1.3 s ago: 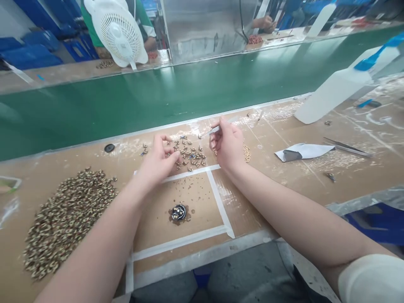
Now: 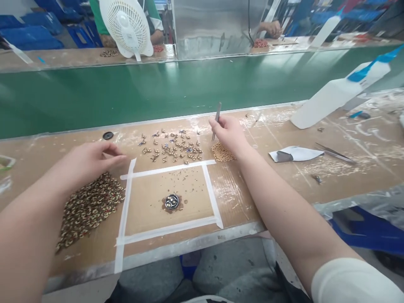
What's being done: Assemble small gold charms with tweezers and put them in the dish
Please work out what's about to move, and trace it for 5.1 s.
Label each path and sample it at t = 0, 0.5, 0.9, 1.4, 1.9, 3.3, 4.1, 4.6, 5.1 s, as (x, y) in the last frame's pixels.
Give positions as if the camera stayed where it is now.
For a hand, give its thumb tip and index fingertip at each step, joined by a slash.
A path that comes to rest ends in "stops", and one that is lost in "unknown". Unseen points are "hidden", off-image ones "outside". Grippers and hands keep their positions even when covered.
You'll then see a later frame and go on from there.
steel tweezers: (217, 121) (211, 126) (211, 124) (205, 144) (204, 143) (180, 163) (175, 174) (208, 127) (208, 127)
small gold and brown charm: hidden (174, 145) (174, 143) (180, 145) (181, 146) hidden hidden (186, 146) (189, 147)
tiny beige bead: hidden hidden hidden hidden hidden (166, 189) (159, 199) (186, 143) (189, 144)
left hand: (129, 156)/(120, 158) (175, 147)/(171, 144) (175, 144)/(174, 143) (179, 145)/(178, 145) (177, 142)/(179, 152) (174, 145)/(161, 152) (176, 139)/(183, 142) (184, 147)/(190, 144) (189, 151)/(190, 145)
right hand: (210, 119)/(220, 131) (205, 127)/(216, 136) (201, 121)/(198, 132) (190, 147)/(186, 147) (188, 148)/(184, 146) (162, 177)/(176, 181) (159, 187)/(169, 192) (202, 121)/(200, 135) (198, 123)/(197, 137)

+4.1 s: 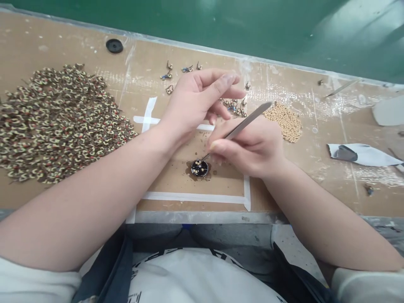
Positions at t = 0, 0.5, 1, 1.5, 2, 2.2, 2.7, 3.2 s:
steel tweezers: (237, 130) (337, 53) (320, 58) (308, 59) (311, 60) (317, 58) (324, 60) (309, 65)
small gold and brown charm: hidden (249, 92) (246, 97) (239, 102) (241, 101) (242, 100) (245, 97) (244, 100)
tiny beige bead: (199, 162) (265, 81) (262, 88) hidden hidden hidden hidden hidden
left hand: (236, 71)/(241, 84) (249, 91)/(252, 90) (249, 100)/(244, 93) (242, 107)/(240, 91) (242, 108)/(239, 93) (241, 106)/(234, 90) (249, 104)/(234, 83) (239, 114)/(249, 97)
right hand: (211, 146)/(211, 155) (346, 28)/(294, 72) (317, 36)/(275, 80) (304, 37)/(268, 85) (305, 38)/(267, 88) (310, 37)/(268, 88) (335, 28)/(276, 82) (356, 27)/(273, 85)

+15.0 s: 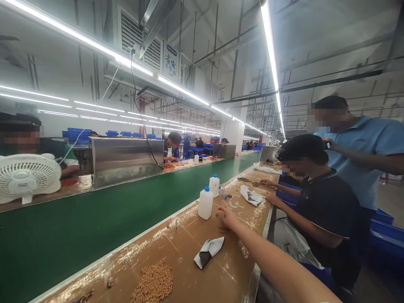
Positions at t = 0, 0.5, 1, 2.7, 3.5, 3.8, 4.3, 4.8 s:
small dark and gold charm: hidden hidden (94, 301) outside hidden hidden hidden hidden
right hand: (214, 209)/(216, 208) (210, 207)/(213, 210) outside/(94, 298) outside unknown

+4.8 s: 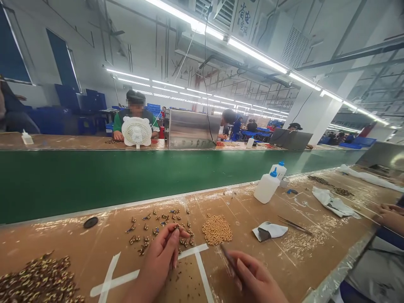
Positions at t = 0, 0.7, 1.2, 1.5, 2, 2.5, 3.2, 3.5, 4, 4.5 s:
steel tweezers: (230, 262) (210, 204) (207, 209) (206, 211) (208, 216) (212, 218) (209, 219) (199, 243) (182, 278) (180, 278)
small gold and brown charm: (177, 228) (176, 228) (181, 231) (184, 234) (188, 237) (187, 231) (187, 235) (184, 235) hidden hidden
left hand: (180, 228)/(183, 234) (176, 225)/(178, 232) (179, 223)/(175, 228) (180, 228)/(176, 233) (187, 233)/(185, 249) (188, 230)/(184, 245) (189, 231)/(187, 246) (186, 231)/(178, 246) (184, 230)/(183, 224) (182, 230)/(180, 228)
right hand: (235, 262)/(226, 263) (206, 208)/(206, 211) (203, 213)/(203, 217) (203, 214)/(203, 219) (199, 227)/(198, 226) (197, 232)/(198, 227) (197, 230)/(199, 228) (189, 266)/(191, 263) outside outside

